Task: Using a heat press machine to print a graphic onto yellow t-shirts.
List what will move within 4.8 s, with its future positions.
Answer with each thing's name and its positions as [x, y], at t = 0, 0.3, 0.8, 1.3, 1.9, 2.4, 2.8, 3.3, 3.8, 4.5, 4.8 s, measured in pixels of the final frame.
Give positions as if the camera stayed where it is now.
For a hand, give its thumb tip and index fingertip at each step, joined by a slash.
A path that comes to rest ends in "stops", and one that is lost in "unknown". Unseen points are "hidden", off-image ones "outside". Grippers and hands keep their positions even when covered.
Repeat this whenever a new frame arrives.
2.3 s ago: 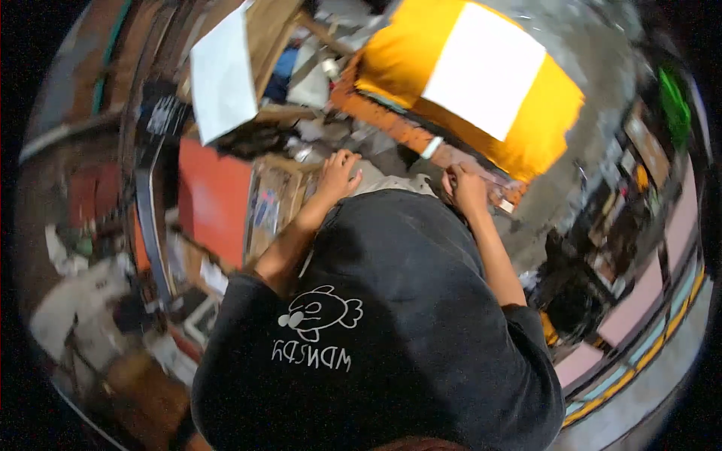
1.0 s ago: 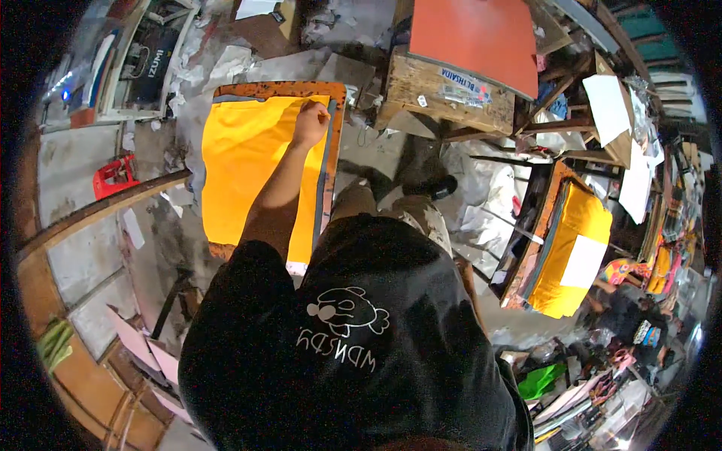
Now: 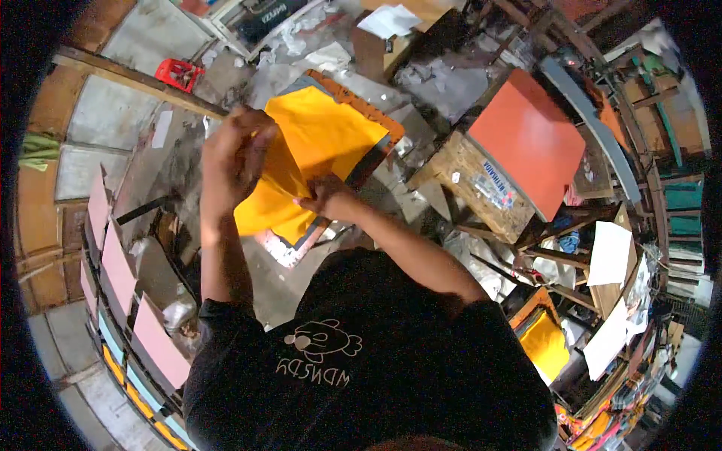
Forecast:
yellow t-shirt with pink bunny print: [282, 169] [403, 170] [544, 168] [534, 194] [550, 134] [536, 137] [535, 145] [540, 151] [540, 151] [542, 155] [536, 149]
left hand: [269, 130]/[267, 123] [323, 39]/[321, 36] [345, 24]/[343, 26] outside [464, 59]/[462, 73] [446, 79]/[446, 92] [439, 91]/[437, 105] [485, 162]/[492, 141] [494, 183]/[493, 171] [547, 232]/[555, 206] [541, 259]/[551, 243]
right hand: [300, 201]/[308, 191] [456, 205]/[459, 205] [589, 281]/[591, 274] [638, 276]/[635, 273] [588, 216]/[596, 212] [564, 212]/[569, 211] [555, 229]/[559, 230] [508, 244]/[511, 245] [490, 220]/[501, 209] [581, 306]/[566, 296] [588, 279]/[575, 275]

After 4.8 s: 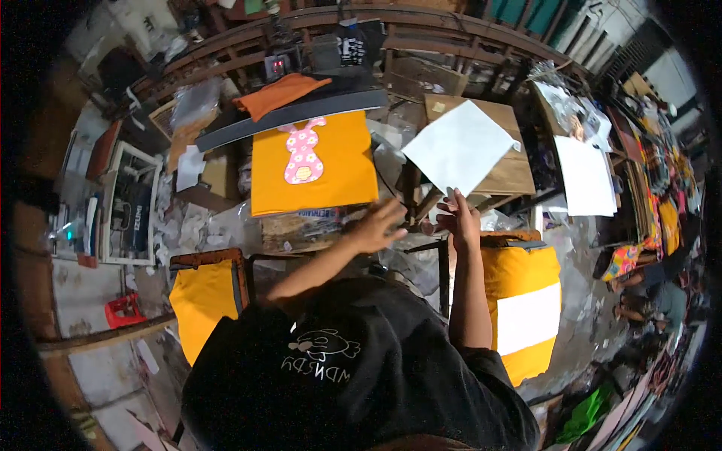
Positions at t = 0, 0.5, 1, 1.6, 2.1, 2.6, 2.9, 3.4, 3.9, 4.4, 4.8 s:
white paper sheet: [458, 149] [399, 158] [297, 156] [292, 153] [294, 151] [293, 153] [295, 153] [291, 156] [273, 164] [273, 164] hidden
black heat press lid with lever handle: [290, 110] [290, 110] [290, 110] [290, 110] [290, 110] [290, 110] [290, 110] [290, 110] [290, 110] [291, 123] [308, 151]
left hand: [399, 228]/[397, 204] [353, 163]/[356, 165] [275, 182]/[277, 184] [288, 183]/[291, 187] [290, 181]/[292, 182] [291, 182]/[293, 185] [290, 184]/[292, 187] [291, 184]/[289, 193] [247, 68]/[252, 55] outside [296, 215]/[297, 186]
right hand: [456, 190]/[445, 201] [382, 204]/[376, 213] [385, 254]/[383, 253] [417, 290]/[419, 285] [424, 290]/[424, 285] [423, 292]/[422, 290] [424, 295]/[423, 292] [422, 290]/[424, 291] [421, 286]/[418, 281] [410, 302]/[413, 303] [405, 310]/[404, 313]

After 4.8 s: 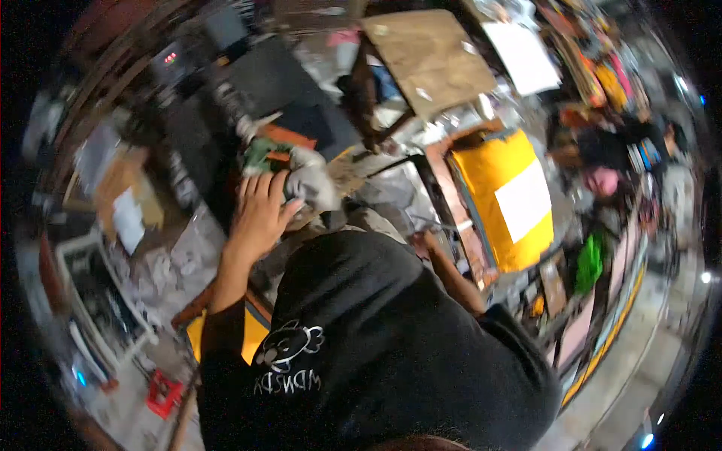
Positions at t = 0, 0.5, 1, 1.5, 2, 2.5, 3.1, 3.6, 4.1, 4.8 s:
white paper sheet: [523, 201] [523, 201] [523, 201] [524, 193] [534, 176] [568, 164] [465, 71] [441, 71] stops
black heat press lid with lever handle: [257, 126] [282, 132] [310, 109] [310, 109] [310, 109] [310, 109] [310, 109] [310, 109] [254, 128] [246, 134]
left hand: [297, 204]/[282, 172] [346, 196]/[344, 176] [444, 218]/[458, 209] [434, 219]/[448, 208] [439, 220]/[450, 208] [474, 211]/[477, 194] [433, 70]/[428, 69] [395, 80]/[370, 71] [302, 185]/[273, 180] [321, 182]/[295, 169]
right hand: [393, 234]/[391, 237] [472, 219]/[460, 219] [481, 223]/[474, 225] [506, 205]/[499, 199] [551, 176]/[551, 169] [568, 181]/[562, 172] [504, 181]/[523, 185] [493, 182]/[513, 182] [498, 181]/[513, 179] [355, 219]/[353, 204]

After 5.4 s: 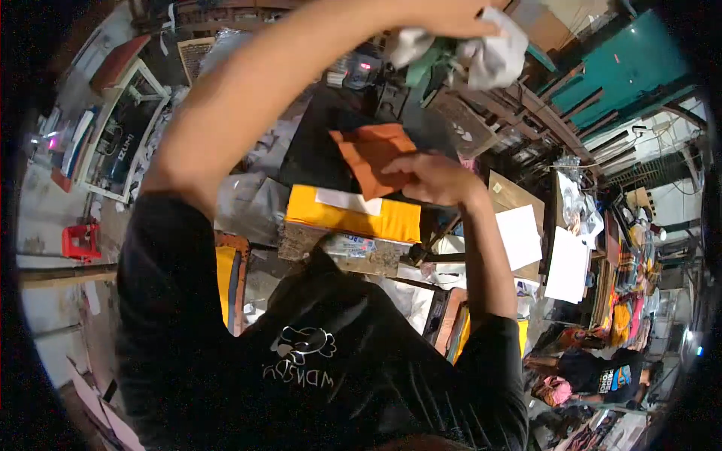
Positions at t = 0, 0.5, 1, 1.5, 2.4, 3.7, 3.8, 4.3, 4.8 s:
orange cloth: [375, 156] [359, 117] [412, 77] [349, 275] [380, 174] [403, 153] [369, 183] [352, 206] [375, 213]
black heat press lid with lever handle: [367, 147] [365, 128] [383, 132] stops
left hand: [489, 50]/[460, 8] outside [363, 158]/[326, 97] [331, 274]/[335, 255] [235, 281]/[218, 270] [238, 282]/[221, 272] [236, 283]/[217, 274] [237, 284]/[218, 275] [241, 279]/[219, 267]
right hand: [410, 192]/[394, 170] [394, 150]/[390, 134] [487, 61]/[462, 55] [390, 253]/[362, 250] [339, 179]/[355, 159] [358, 157]/[365, 147] [340, 183]/[351, 161] [326, 225]/[337, 200] [360, 237]/[364, 227]

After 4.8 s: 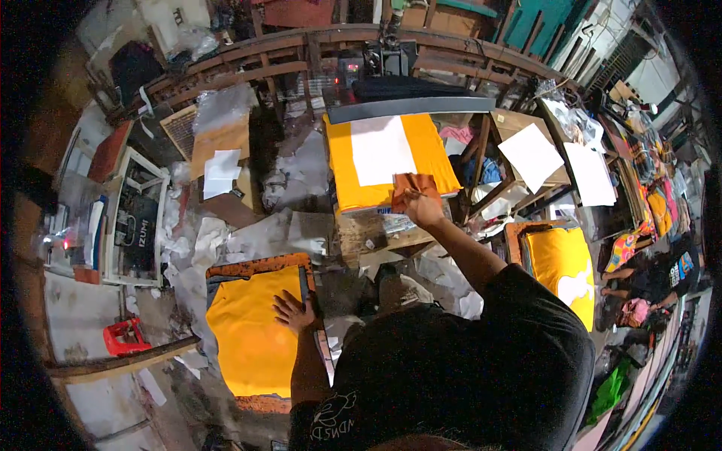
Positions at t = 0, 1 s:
orange cloth: [414, 191] [438, 51]
left hand: [309, 296]/[282, 292] [311, 249]/[315, 250]
right hand: [413, 209]/[413, 200] [436, 47]/[432, 54]

